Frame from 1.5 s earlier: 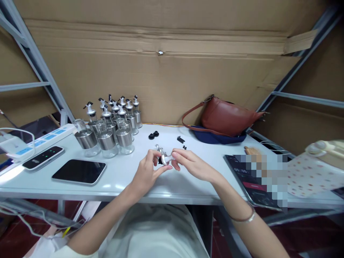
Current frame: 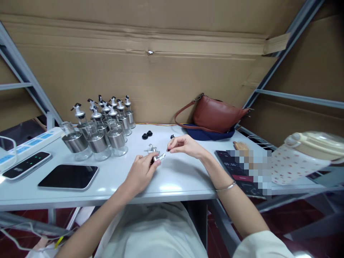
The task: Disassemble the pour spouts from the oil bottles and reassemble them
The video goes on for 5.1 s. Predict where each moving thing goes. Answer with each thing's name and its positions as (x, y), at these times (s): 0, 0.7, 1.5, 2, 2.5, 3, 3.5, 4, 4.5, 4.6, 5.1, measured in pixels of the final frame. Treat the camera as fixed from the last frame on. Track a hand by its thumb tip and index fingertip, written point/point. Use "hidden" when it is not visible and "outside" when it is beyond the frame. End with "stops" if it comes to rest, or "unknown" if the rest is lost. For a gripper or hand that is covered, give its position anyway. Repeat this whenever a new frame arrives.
silver pour spout body: (159, 158) (161, 160) (158, 161) (167, 179) (170, 174) (193, 150) (169, 161) (156, 156) (160, 157) stops
small black spout cap: (168, 150) (183, 145) stops
black rubber stopper: (154, 160) hidden hidden (161, 175) (164, 174) (150, 131) (153, 138) stops
glass oil bottle with steel sleeve: hidden hidden hidden hidden hidden hidden hidden hidden (115, 122) (116, 120) (148, 162)
silver pour spout body: hidden hidden hidden hidden hidden hidden hidden hidden (114, 107) (112, 97) (145, 127)
left hand: (158, 160)/(160, 156) (159, 163)/(161, 155) (156, 153)/(155, 157) (163, 170)/(159, 178) (163, 162)/(158, 174) (152, 127)/(148, 132) (150, 138)/(153, 139) (120, 109)/(121, 107) (112, 101)/(113, 104) (112, 89)/(112, 92) (145, 118)/(145, 115)
right hand: (169, 154)/(171, 150) (186, 146)/(184, 146) (160, 166)/(164, 173) (166, 169)/(175, 187) (172, 172)/(175, 189) (195, 156)/(187, 155) (173, 161)/(168, 162) (163, 156)/(160, 157) (170, 154)/(166, 153) (175, 153)/(171, 150) (170, 156)/(169, 147)

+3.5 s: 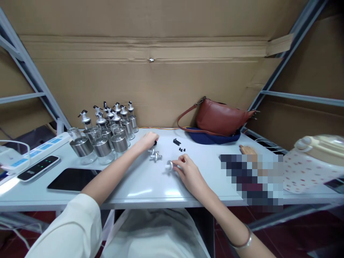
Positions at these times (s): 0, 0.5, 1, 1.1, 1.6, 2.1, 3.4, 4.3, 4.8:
silver pour spout body: (170, 166) (157, 161) stops
glass oil bottle with steel sleeve: hidden hidden (118, 127) (119, 125) (147, 168) (159, 179) (156, 188) (133, 122) (127, 128)
silver pour spout body: hidden hidden (117, 113) (115, 104) (144, 133) (162, 155) (165, 152) (195, 147) (182, 153)
black spout lever: hidden hidden hidden hidden (140, 121) (159, 146) (167, 141) (201, 136) (190, 145)
black rubber stopper: hidden hidden hidden hidden hidden hidden (163, 162) (190, 153) (177, 159)
left hand: (152, 142)/(155, 143) (122, 116)/(124, 113) (115, 107)/(116, 110) (115, 97)/(115, 99) (144, 125)/(144, 122) (160, 153)/(161, 143) (164, 166)/(172, 155) (142, 101)/(137, 98) (130, 114)/(125, 114)
right hand: (175, 166)/(171, 166) (165, 161)/(162, 162) (172, 159)/(168, 158) (176, 158)/(172, 155) (170, 161)/(168, 152) (159, 163)/(161, 149) (168, 155)/(160, 149) (200, 149)/(198, 140) (186, 153)/(190, 149)

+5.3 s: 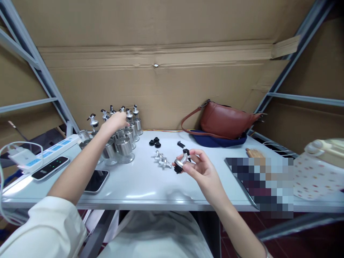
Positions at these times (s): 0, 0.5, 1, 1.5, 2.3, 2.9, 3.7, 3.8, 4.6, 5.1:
silver pour spout body: (182, 162) (175, 163) (168, 166) (173, 178) (165, 168) (167, 164) (167, 164) (167, 165) (175, 174) (168, 203)
black spout lever: (187, 152) (176, 155) (171, 158) (177, 171) (188, 144) (184, 143) stops
small black spout cap: hidden hidden hidden hidden (167, 159) (174, 157) (191, 152) (192, 155) stops
black rubber stopper: (178, 169) (173, 172) (163, 171) (169, 184) (160, 172) (160, 165) (160, 167) (159, 168) (166, 174) (160, 201)
left hand: (128, 125)/(126, 124) (178, 187)/(170, 161) (168, 171)/(165, 165) (170, 185)/(172, 177) (162, 173)/(164, 171) (163, 169)/(168, 162) (161, 168)/(167, 165) (160, 169)/(168, 165) (165, 178)/(172, 170) (151, 189)/(153, 192)
right hand: (184, 163)/(190, 156) (173, 168)/(185, 165) (173, 170)/(171, 164) (174, 171)/(168, 171) (189, 143)/(190, 145) (173, 152)/(179, 165) (191, 149)/(188, 150) (193, 152)/(189, 153) (178, 162)/(181, 181) (176, 215)/(180, 214)

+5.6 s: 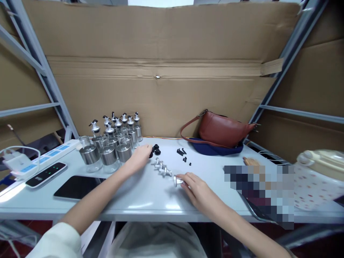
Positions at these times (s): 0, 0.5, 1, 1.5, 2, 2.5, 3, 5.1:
silver pour spout body: (177, 181) (168, 177) (168, 176) (169, 176) (168, 175) (170, 178) stops
left hand: (147, 155)/(151, 154) (149, 153)/(153, 152) (169, 183)/(172, 169) (171, 181)/(170, 174) (171, 179)/(169, 174) (169, 177)/(170, 166) (169, 172)/(171, 174) unknown
right hand: (181, 184)/(174, 181) (173, 182)/(168, 175) (188, 157)/(185, 158) (189, 161)/(187, 160) (188, 160)/(186, 160) (189, 160)/(186, 160) (191, 160)/(188, 162) (189, 161)/(186, 160)

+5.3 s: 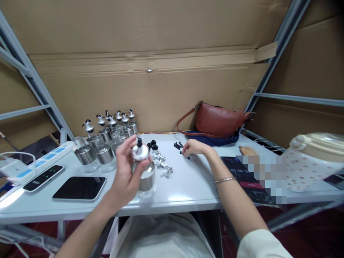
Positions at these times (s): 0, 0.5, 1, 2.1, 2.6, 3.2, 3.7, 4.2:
glass oil bottle with steel sleeve: (146, 176) (164, 180) (167, 181) (128, 187) (100, 157) (104, 157) stops
silver pour spout body: (140, 151) (164, 156) (168, 155) (216, 133) (214, 156) (196, 163) (178, 169) (169, 172)
black spout lever: (139, 141) (165, 148) (172, 148) (219, 124) (230, 150) (208, 158) (187, 165) (177, 170)
left hand: (146, 158)/(135, 136) (171, 161)/(171, 158) (174, 159)/(172, 160) (136, 165)/(141, 164) (94, 136)/(95, 137) (107, 159)/(104, 151) (92, 181)/(98, 179) (156, 187)/(162, 167)
right hand: (186, 155)/(184, 155) (179, 146)/(178, 147) (164, 149)/(162, 152) (220, 125)/(198, 132) (219, 145)/(203, 142) (199, 155)/(192, 152) (180, 166)/(175, 161) (174, 172)/(173, 173)

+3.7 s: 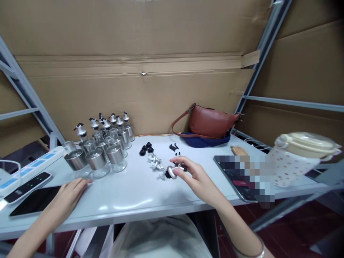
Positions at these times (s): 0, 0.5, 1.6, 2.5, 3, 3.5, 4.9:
silver pour spout body: (173, 171) (165, 175) (165, 187) (156, 163) (158, 159) (155, 158) (152, 157)
black spout lever: (182, 167) (172, 173) hidden (177, 146) hidden hidden (177, 145)
small black spout cap: hidden hidden hidden (161, 156) (162, 154) (168, 149) (185, 155)
left hand: (85, 188)/(91, 186) (151, 191)/(157, 171) (173, 198)/(167, 189) (160, 170)/(159, 161) (159, 163)/(160, 159) (154, 157)/(157, 154) (154, 157)/(155, 154)
right hand: (175, 168)/(170, 163) (170, 174)/(168, 176) (173, 170)/(166, 168) (181, 146)/(179, 148) (159, 153)/(169, 159) (165, 143)/(173, 151) (188, 156)/(185, 157)

